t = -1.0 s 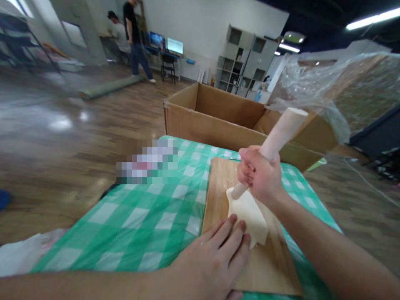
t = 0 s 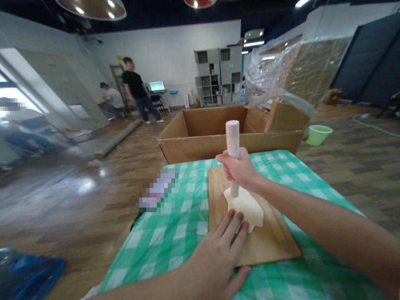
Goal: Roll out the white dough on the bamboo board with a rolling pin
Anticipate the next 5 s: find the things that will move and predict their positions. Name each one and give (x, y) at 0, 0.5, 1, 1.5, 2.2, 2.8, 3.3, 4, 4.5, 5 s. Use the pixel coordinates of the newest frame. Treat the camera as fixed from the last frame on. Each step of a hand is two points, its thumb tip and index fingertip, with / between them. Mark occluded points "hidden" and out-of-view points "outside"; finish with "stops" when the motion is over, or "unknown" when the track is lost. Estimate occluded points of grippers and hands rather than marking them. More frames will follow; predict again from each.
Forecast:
wooden rolling pin: (234, 160) (261, 161) (267, 156) (231, 196) (232, 187) (235, 198) (230, 188) (230, 198) (224, 195) (225, 195)
left hand: (245, 275)/(250, 228) (246, 272)/(251, 229) (247, 266)/(251, 229) (224, 198)/(223, 185) (226, 178)/(221, 175) (233, 208)/(223, 193) (222, 183)/(218, 175) (233, 212)/(222, 197) (219, 198)/(213, 188) (222, 200)/(216, 188)
right hand: (217, 155)/(231, 164) (243, 152)/(258, 162) (248, 166)/(261, 177) (235, 201)/(240, 196) (239, 175)/(237, 172) (249, 195)/(242, 180) (234, 175)/(231, 169) (237, 180)/(236, 180) (225, 177)/(222, 177) (227, 179)/(225, 178)

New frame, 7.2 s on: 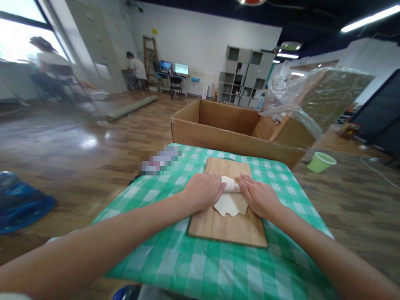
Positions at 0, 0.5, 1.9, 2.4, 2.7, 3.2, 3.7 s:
wooden rolling pin: (227, 186) (230, 189) (228, 173) (228, 177) (224, 187) (220, 178) (220, 179)
left hand: (225, 185)/(217, 186) (222, 181)/(217, 184) (223, 163)/(218, 166) (227, 171)/(221, 169) (224, 192)/(220, 177) (215, 172)/(215, 170) (219, 177)/(215, 171)
right hand: (240, 184)/(236, 181) (250, 179)/(243, 175) (235, 164)/(236, 164) (233, 170)/(234, 166) (234, 190)/(237, 174) (227, 173)/(228, 164) (228, 174)/(228, 162)

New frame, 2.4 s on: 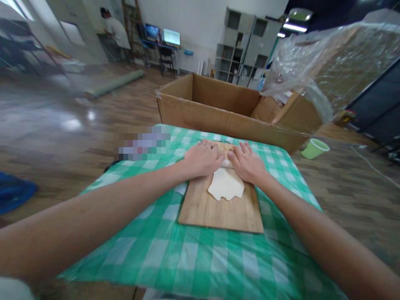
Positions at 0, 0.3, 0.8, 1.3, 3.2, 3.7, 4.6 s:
wooden rolling pin: (223, 163) (219, 174) (214, 164) (214, 165) (210, 159) (215, 173) (205, 168)
left hand: (222, 156)/(216, 154) (218, 180)/(214, 163) (209, 158)/(209, 155) (213, 163)/(209, 156) (207, 155)/(205, 150) (218, 184)/(209, 162) (207, 168)/(200, 156)
right hand: (229, 155)/(230, 151) (230, 178)/(233, 160) (223, 158)/(224, 149) (223, 160)/(224, 147) (216, 152)/(217, 144) (224, 185)/(227, 161) (207, 156)/(209, 151)

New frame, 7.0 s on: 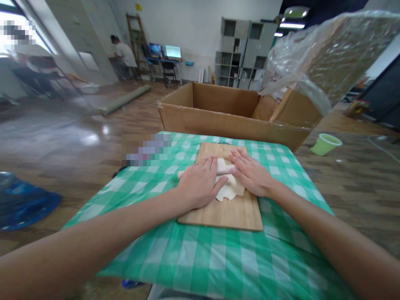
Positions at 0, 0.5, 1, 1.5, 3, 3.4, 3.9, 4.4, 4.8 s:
wooden rolling pin: (218, 171) (217, 163) (213, 158) (214, 163) (206, 164) (211, 168) (214, 180) (216, 179) (213, 169)
left hand: (228, 177)/(218, 158) (224, 163)/(214, 149) (215, 155)/(212, 147) (225, 168)/(215, 153) (213, 170)/(207, 155) (218, 186)/(213, 161) (212, 191)/(206, 178) (213, 180)/(206, 166) (212, 161)/(206, 153)
right hand: (231, 171)/(227, 156) (222, 151)/(220, 145) (215, 147)/(213, 141) (227, 174)/(225, 157) (207, 144)/(209, 138) (216, 157)/(219, 150) (226, 196)/(230, 169) (225, 197)/(232, 167) (224, 167)/(226, 153)

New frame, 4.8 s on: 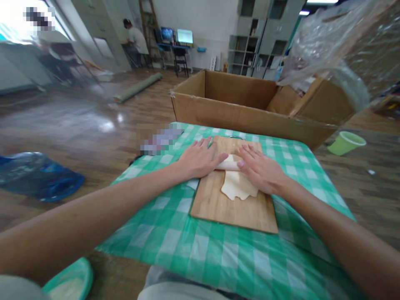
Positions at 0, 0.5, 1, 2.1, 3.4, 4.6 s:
wooden rolling pin: (225, 164) (225, 160) (224, 178) (225, 171) (220, 203) (266, 163)
flat white dough: (239, 179) (239, 179) (239, 179) (239, 179) (235, 174) (227, 177)
left hand: (225, 156)/(218, 147) (221, 152)/(222, 145) (226, 183)/(215, 160) (236, 184)/(225, 157) (237, 165)/(236, 157) (228, 169)/(220, 176)
right hand: (238, 164)/(239, 149) (235, 154)/(232, 152) (236, 205)/(240, 172) (224, 150)/(221, 144) (241, 207)/(239, 195) (276, 188)/(273, 179)

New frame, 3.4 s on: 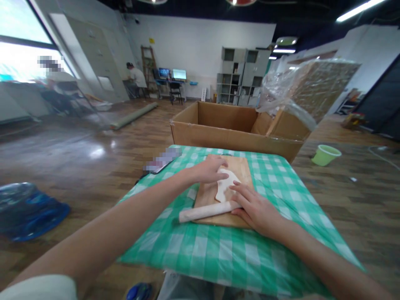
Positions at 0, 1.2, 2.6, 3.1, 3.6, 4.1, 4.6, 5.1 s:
wooden rolling pin: (216, 209) (248, 172) (227, 196) (225, 189) (225, 187) (224, 191) (225, 191) (226, 183)
flat white dough: (227, 184) (220, 187) (226, 194) stops
left hand: (228, 176)/(227, 170) (220, 180)/(215, 187) (219, 185)/(214, 190) (218, 171)/(216, 176) (220, 171)/(216, 174) (222, 181)/(219, 178) (222, 179)/(219, 176) (220, 169)/(219, 167)
right hand: (234, 210)/(231, 201) (257, 190)/(256, 184) (241, 186)/(244, 191) (239, 177)/(243, 176) (238, 177)/(242, 172) (234, 192)/(240, 178) (232, 188)/(240, 175) (231, 174)/(241, 162)

